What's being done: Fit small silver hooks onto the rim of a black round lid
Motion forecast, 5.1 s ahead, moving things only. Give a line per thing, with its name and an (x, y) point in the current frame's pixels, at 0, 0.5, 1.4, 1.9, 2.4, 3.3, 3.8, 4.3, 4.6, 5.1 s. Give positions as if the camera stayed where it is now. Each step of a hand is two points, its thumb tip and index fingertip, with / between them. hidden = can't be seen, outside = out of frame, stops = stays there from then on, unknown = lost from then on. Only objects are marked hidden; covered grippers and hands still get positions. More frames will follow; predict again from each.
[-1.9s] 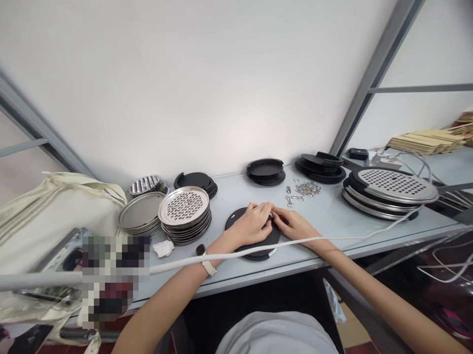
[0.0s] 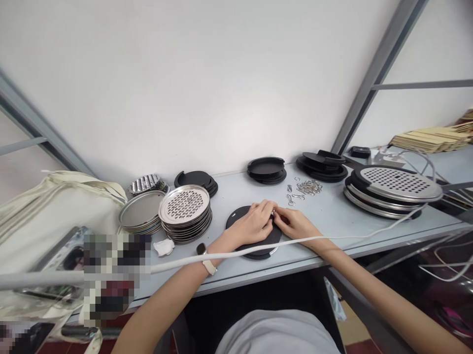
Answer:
left hand: (270, 221)/(280, 214) (268, 220)/(280, 212) (273, 222)/(279, 210) (275, 222)/(280, 212) (274, 221)/(280, 208) (271, 222)/(279, 209) (270, 221)/(280, 208) (269, 217)/(267, 212) (270, 219)/(266, 218) (272, 222)/(270, 218)
right hand: (274, 215)/(273, 221) (274, 216)/(275, 223) (274, 215)/(275, 223) (275, 216)/(282, 227) (274, 215)/(280, 227) (273, 214)/(269, 221) (273, 215)/(271, 221) (274, 210)/(280, 221) (274, 211)/(279, 221) (273, 215)/(276, 225)

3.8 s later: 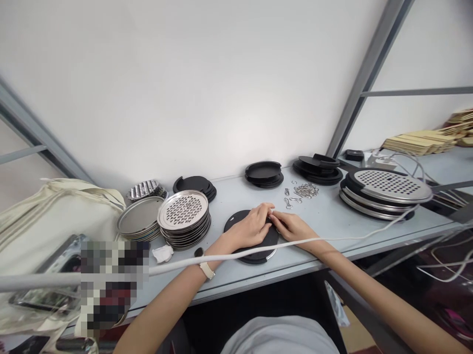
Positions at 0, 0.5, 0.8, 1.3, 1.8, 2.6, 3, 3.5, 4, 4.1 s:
left hand: (268, 225)/(277, 211) (267, 221)/(266, 215) (268, 222)/(265, 222) (270, 225)/(268, 222) (270, 224)/(270, 221) (267, 221)/(268, 221) (269, 225)/(270, 222) (269, 223)/(270, 221) stops

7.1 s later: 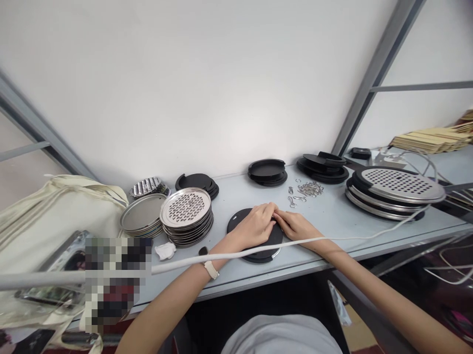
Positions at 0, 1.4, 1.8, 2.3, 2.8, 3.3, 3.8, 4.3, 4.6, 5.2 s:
right hand: (274, 217)/(268, 217) (275, 214)/(276, 224) (275, 216)/(276, 228) (275, 215)/(282, 231) (275, 216)/(278, 230) (275, 215)/(277, 229) (276, 215)/(281, 227) (275, 216)/(276, 227) (275, 218)/(285, 231) (275, 219)/(284, 231)

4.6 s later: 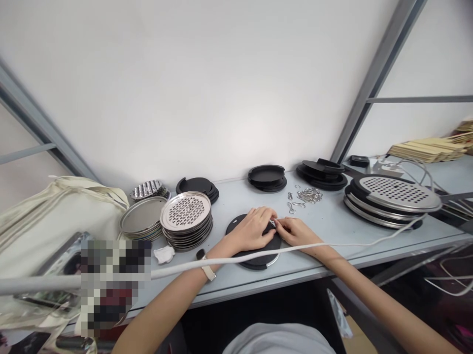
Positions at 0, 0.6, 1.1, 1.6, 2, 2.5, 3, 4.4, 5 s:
right hand: (274, 223)/(285, 236) (275, 224)/(283, 237) (276, 225)/(280, 236) (275, 225)/(284, 239) (275, 226)/(284, 240) (275, 226)/(280, 239) (274, 221)/(277, 234) stops

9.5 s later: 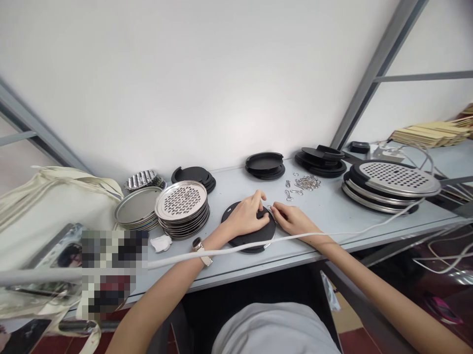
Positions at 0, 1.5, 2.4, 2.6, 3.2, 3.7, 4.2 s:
left hand: (267, 216)/(268, 203) (268, 215)/(274, 203) (264, 213)/(273, 204) (267, 216)/(276, 207) stops

